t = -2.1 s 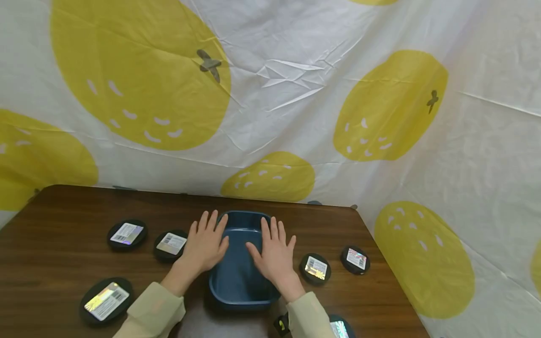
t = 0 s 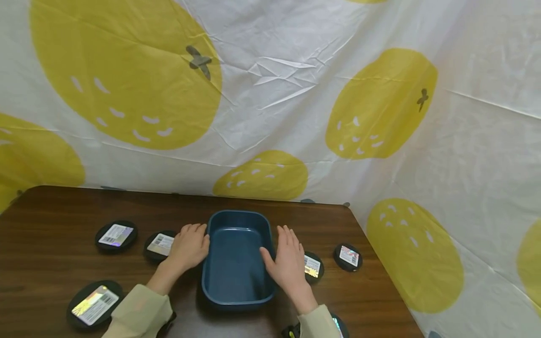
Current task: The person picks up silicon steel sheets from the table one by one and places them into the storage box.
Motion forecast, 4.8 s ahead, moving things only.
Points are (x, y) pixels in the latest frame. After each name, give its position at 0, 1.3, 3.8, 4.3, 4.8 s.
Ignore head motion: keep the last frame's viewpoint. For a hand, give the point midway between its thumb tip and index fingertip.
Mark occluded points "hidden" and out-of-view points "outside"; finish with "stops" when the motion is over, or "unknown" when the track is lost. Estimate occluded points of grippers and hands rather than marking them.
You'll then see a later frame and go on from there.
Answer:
round black silicon steel sheet with label: (338, 328) (338, 328) hidden (329, 318) (326, 307)
right hand: (266, 232) (305, 269) unknown

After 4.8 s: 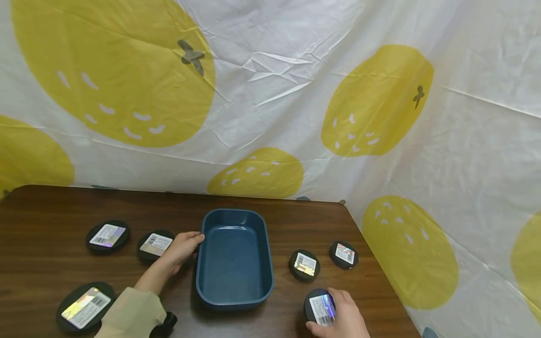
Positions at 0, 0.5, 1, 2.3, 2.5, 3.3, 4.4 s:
round black silicon steel sheet with label: (321, 307) (313, 294) (299, 280) (262, 264) (259, 263) (245, 262) (233, 272)
right hand: (310, 297) (302, 284) (290, 271) (255, 255) (253, 254) (241, 253) (229, 265)

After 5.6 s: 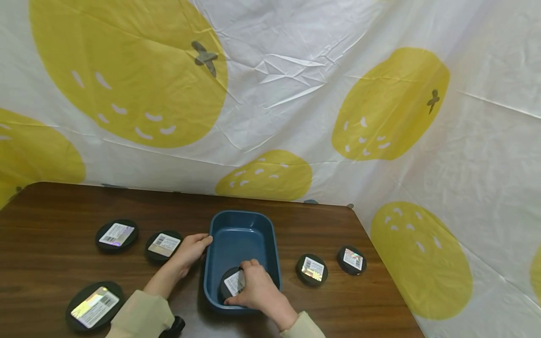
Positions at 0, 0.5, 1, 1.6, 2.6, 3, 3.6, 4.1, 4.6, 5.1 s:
right hand: (232, 277) (232, 279) (231, 278) (237, 267) (250, 252) (257, 249) (272, 247) (285, 248) (291, 250) (298, 253)

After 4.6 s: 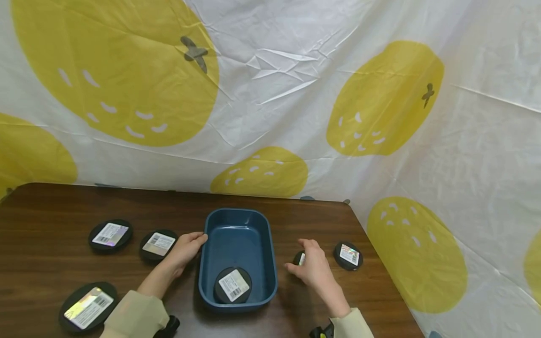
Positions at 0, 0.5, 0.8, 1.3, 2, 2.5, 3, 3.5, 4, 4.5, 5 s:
round black silicon steel sheet with label: (301, 260) (301, 260) (301, 260) (308, 263) (307, 263) (307, 263) (311, 256) (312, 250) (309, 248) (305, 246) (298, 245)
right hand: (287, 247) (294, 250) (296, 252) (302, 255) (302, 258) (302, 258) (305, 252) (307, 248) (304, 246) (299, 244) (293, 242)

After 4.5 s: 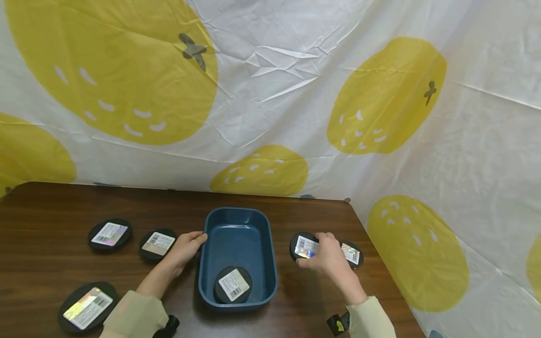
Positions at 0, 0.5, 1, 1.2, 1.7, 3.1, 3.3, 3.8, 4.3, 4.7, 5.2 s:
round black silicon steel sheet with label: (305, 247) (298, 246) (292, 244) (289, 244) (279, 244) (249, 257) (245, 259) (236, 269) (232, 277) stops
right hand: (300, 243) (294, 241) (288, 241) (284, 241) (275, 241) (249, 252) (245, 254) (236, 263) (233, 270) stops

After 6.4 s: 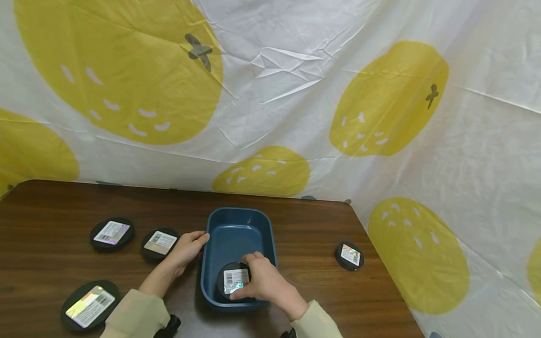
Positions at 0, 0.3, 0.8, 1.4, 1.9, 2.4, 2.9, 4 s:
right hand: (235, 270) (237, 265) (246, 257) (263, 248) (274, 248) (285, 248) (291, 248) (314, 245)

